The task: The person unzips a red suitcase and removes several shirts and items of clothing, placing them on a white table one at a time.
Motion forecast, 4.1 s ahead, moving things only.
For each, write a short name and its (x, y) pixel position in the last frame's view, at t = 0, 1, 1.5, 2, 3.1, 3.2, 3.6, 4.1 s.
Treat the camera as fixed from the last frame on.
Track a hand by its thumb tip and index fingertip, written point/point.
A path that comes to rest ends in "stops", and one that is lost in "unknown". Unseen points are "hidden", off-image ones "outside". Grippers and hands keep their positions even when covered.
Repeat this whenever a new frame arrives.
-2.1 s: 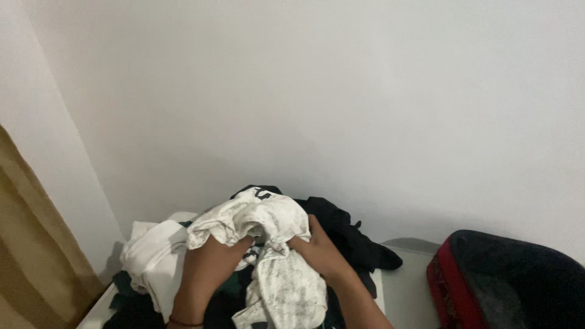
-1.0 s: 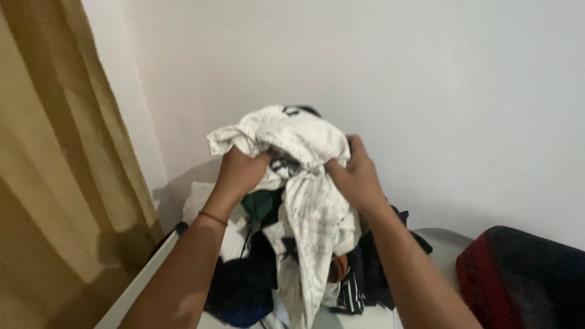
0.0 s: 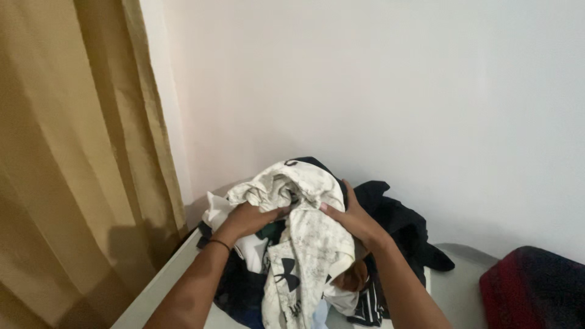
bundle of speckled white shirt and black clothes: (297, 212) (291, 216) (291, 206) (291, 201) (293, 158) (300, 147) (281, 168) (215, 185)
left hand: (284, 211)/(275, 207) (272, 231)/(262, 212) (272, 224)/(259, 207) (275, 202)/(274, 193) (299, 183)/(287, 155) (304, 178)/(291, 150) (285, 190)/(269, 161) (214, 209)/(197, 180)
right hand: (321, 209)/(346, 183) (329, 220)/(338, 210) (329, 205)/(329, 192) (312, 194)/(330, 165) (308, 181)/(338, 125) (312, 175)/(347, 117) (293, 189)/(321, 141) (226, 209)/(252, 153)

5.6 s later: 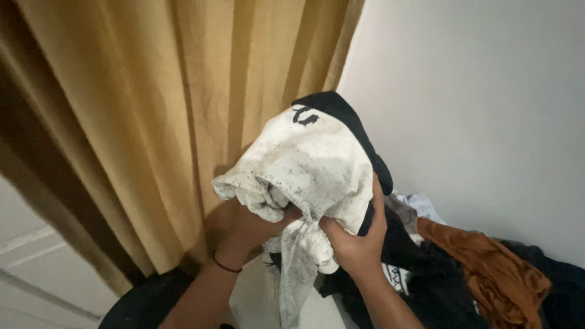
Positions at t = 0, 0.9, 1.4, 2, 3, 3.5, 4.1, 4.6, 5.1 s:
bundle of speckled white shirt and black clothes: (308, 181) (89, 260) (123, 307) (116, 320) (124, 314) (118, 313) (125, 312) (103, 307) (103, 307)
left hand: (303, 209)/(294, 186) (122, 283)/(106, 264) (143, 326)/(131, 315) (117, 314)/(93, 311) (145, 315)/(140, 310) (143, 311)/(137, 308) (142, 317)/(140, 297) (155, 288)/(151, 262) (247, 241)/(246, 227)
right hand: (323, 215)/(364, 170) (139, 289)/(166, 254) (146, 325)/(172, 286) outside/(163, 287) outside/(161, 303) outside/(157, 301) outside/(160, 299) (155, 313)/(155, 259) (276, 223)/(277, 199)

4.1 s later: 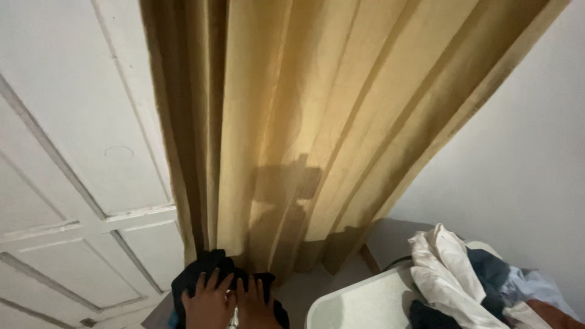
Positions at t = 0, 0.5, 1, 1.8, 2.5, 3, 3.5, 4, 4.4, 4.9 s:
white shirt with black print: (450, 277) (450, 277) (450, 277) (480, 267) (551, 302) (556, 302) (554, 303) (548, 299) (548, 301) (538, 297)
left hand: (232, 298)/(230, 278) (251, 275)/(249, 249) (356, 256)/(355, 240) (502, 288)/(488, 250) outside/(576, 274) outside/(577, 283) outside/(576, 285) outside/(576, 285) outside/(575, 283) outside/(549, 272)
right hand: (224, 314)/(242, 282) (252, 302)/(256, 248) (381, 241)/(386, 215) (496, 308)/(505, 271) outside outside outside outside outside outside

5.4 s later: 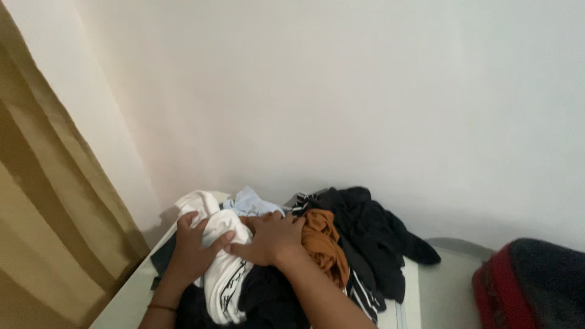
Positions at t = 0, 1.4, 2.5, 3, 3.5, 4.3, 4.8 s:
white shirt with black print: (223, 243) (217, 243) (213, 208) (219, 248) (194, 246) (113, 232) (46, 256)
rust brown garment: (322, 242) (319, 241) (310, 206) (294, 224) (272, 222) (183, 183) (96, 194)
black garment: (261, 300) (261, 300) (233, 304) outside outside outside outside
left hand: (230, 237)/(208, 222) (227, 235)/(197, 208) (194, 203)/(185, 195) (201, 236)/(185, 231) (196, 242)/(192, 224) (101, 248)/(128, 221) (72, 292)/(80, 246)
right hand: (227, 253)/(246, 216) (223, 286)/(242, 218) (236, 203)/(253, 187) (214, 276)/(266, 210) (208, 273)/(208, 214) (121, 259)/(116, 195) (54, 285)/(63, 215)

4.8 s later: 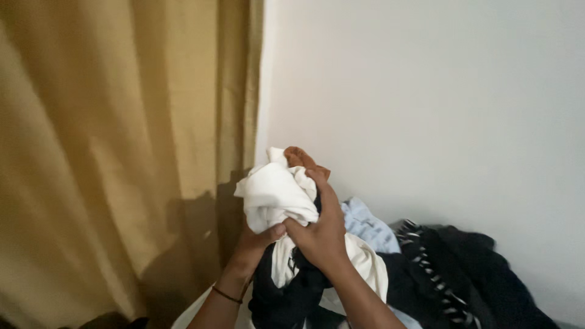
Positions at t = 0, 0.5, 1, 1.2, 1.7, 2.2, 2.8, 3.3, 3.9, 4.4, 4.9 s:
white shirt with black print: (279, 196) (232, 203) (270, 218) (268, 214) (257, 201) (245, 184) (283, 203) (262, 178) (252, 180) (222, 180) (230, 180)
rust brown garment: (304, 163) (232, 170) (267, 188) (263, 182) (286, 185) (329, 217) (335, 209) (348, 211) (291, 211) stops
black garment: (291, 288) (223, 305) (270, 297) (270, 294) (295, 253) (281, 247) (304, 271) (294, 253) (280, 262) (270, 246) (259, 265)
dark gray-blue garment: hidden hidden hidden hidden hidden hidden hidden (340, 248) (332, 258) (338, 256) (332, 266)
light blue garment: (367, 227) (367, 227) (367, 227) (367, 227) (367, 227) (367, 227) (367, 227) (367, 227) (365, 253) (380, 260) (378, 263)
left hand: (284, 228)/(281, 196) (241, 241)/(239, 200) (284, 254)/(278, 226) (289, 253)/(286, 224) (274, 231)/(282, 232) (263, 217)/(266, 217) (290, 233)/(286, 217) (273, 211)/(267, 196) (260, 218)/(262, 209) (236, 211)/(240, 209) (244, 218)/(239, 197)
right hand: (289, 219)/(309, 173) (245, 230)/(270, 175) (279, 229)/(297, 193) (281, 223)/(298, 191) (337, 201)/(331, 183) (343, 236)/(345, 231) (346, 233)/(339, 233) (349, 254)/(370, 218) (348, 238)/(359, 233) (389, 248)/(392, 236) (389, 248)/(391, 234)

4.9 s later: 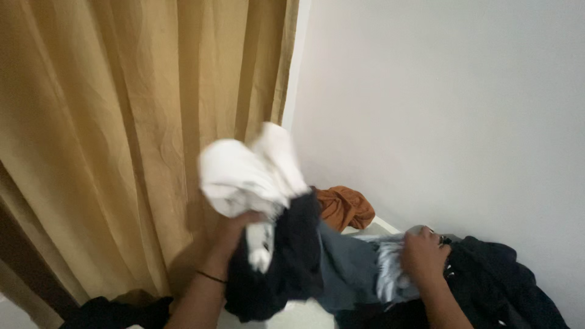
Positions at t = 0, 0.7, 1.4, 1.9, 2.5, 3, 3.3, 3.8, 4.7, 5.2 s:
white shirt with black print: (251, 178) (343, 251) (362, 226) (413, 196) (363, 216) (317, 214) (237, 226) (132, 259) (311, 251) (293, 246)
black garment: (279, 260) (280, 287) (291, 279) (270, 300) (266, 295) stops
dark gray-blue garment: (347, 270) hidden hidden hidden hidden (342, 283) (335, 270) (283, 280) (396, 284) (365, 233)
light blue garment: (395, 270) (383, 278) stops
left hand: (263, 216)/(259, 195) (347, 271)/(325, 231) (326, 285)/(304, 223) (323, 314)/(317, 257) (358, 265)/(335, 215) (304, 233)/(292, 200) (239, 240)/(237, 206) (144, 262)/(149, 226) (314, 246)/(307, 216) (302, 243)/(295, 214)
right hand: (407, 256)/(409, 243) (377, 226)/(363, 215) (384, 231)/(382, 215) (459, 185)/(445, 177) (396, 202)/(384, 197) (353, 195)/(334, 187) (271, 201)/(262, 193) (194, 226)/(189, 221) (360, 277)/(370, 267) (378, 221)/(384, 215)

